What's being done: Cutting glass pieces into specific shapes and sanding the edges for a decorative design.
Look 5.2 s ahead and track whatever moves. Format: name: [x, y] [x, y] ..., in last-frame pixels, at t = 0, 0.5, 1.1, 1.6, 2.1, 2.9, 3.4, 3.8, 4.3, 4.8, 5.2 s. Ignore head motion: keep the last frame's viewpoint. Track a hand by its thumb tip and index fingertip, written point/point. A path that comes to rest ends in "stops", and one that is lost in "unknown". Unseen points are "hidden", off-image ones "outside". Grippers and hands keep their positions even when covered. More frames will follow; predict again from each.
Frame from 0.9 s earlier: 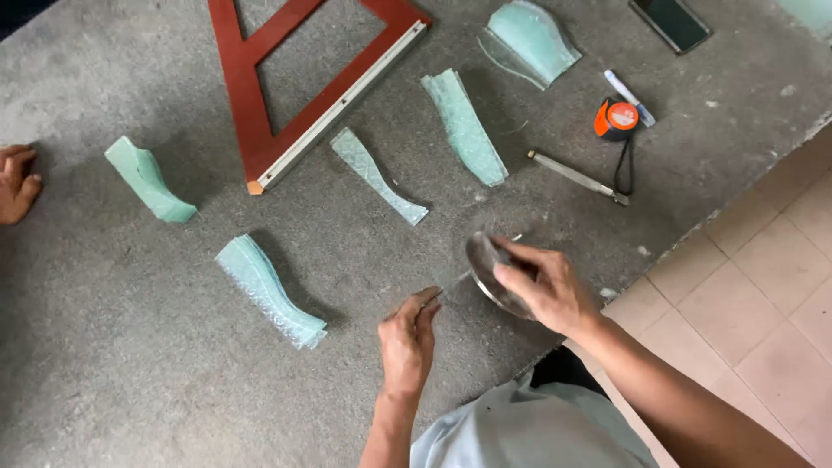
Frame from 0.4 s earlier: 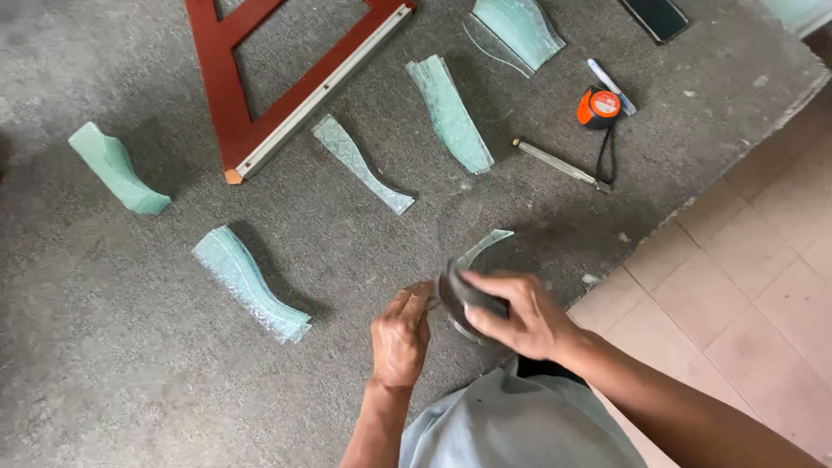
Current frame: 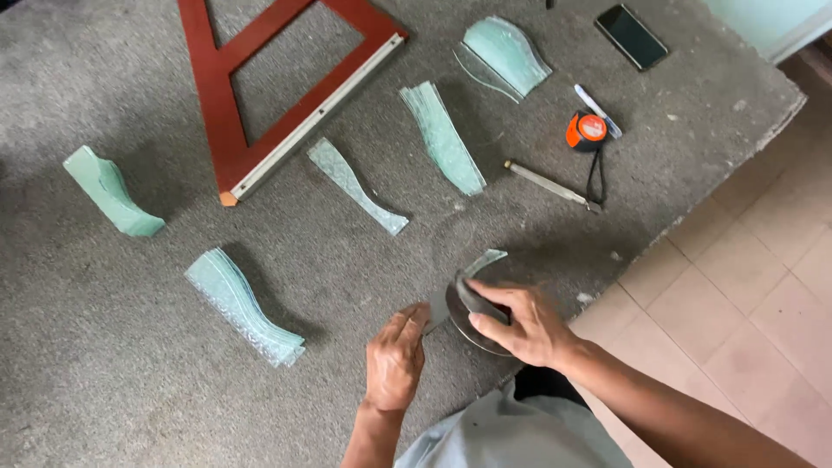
curved clear glass piece: [463, 276] [445, 291] [442, 291] [438, 291] [434, 294] [446, 288] [411, 263] [427, 266] [421, 279] [407, 283] [389, 307]
round dark sanding disc: [480, 312] [496, 289] [478, 345] [444, 365] [481, 295] [516, 252] [480, 294] [412, 307] [456, 277] [513, 248] [502, 281]
left hand: [413, 326]/[422, 304] [406, 328]/[414, 304] [413, 317]/[420, 336] [406, 315]/[412, 335] [398, 316]/[403, 333] [409, 311]/[419, 328] [394, 294]/[400, 274] [408, 312]/[405, 315] [405, 311]/[402, 320] [382, 330]/[388, 320] [414, 341]/[413, 322]
right hand: [474, 308]/[473, 268] [491, 292]/[499, 254] [487, 369]/[476, 309] [453, 378]/[435, 321] [485, 314]/[477, 267] [514, 255]/[520, 228] [496, 294]/[484, 255] [420, 320]/[417, 265] [463, 276]/[465, 238] [516, 246]/[524, 220] [508, 273]/[507, 242]

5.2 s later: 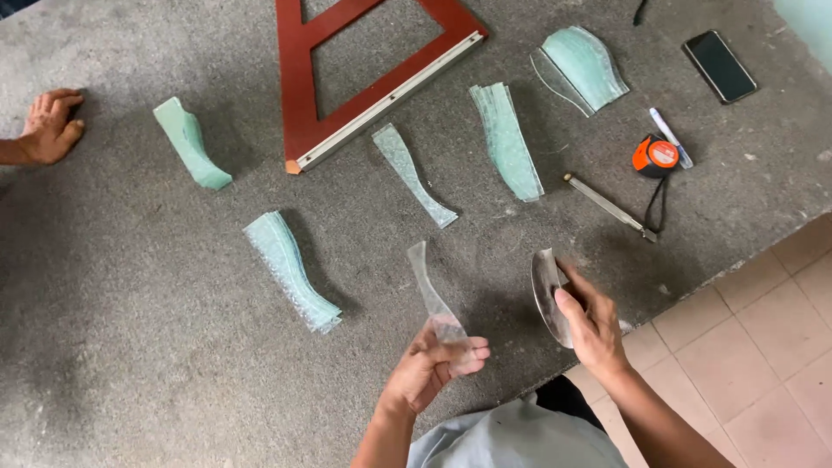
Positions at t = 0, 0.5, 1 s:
curved clear glass piece: [435, 303] [454, 265] [476, 278]
round dark sanding disc: [553, 298] [488, 265] [499, 236]
left hand: [455, 341]/[456, 322] [460, 306]/[469, 312] [475, 318]/[476, 334]
right hand: [562, 291]/[564, 260] [482, 280]/[498, 230] [495, 229]/[513, 195]

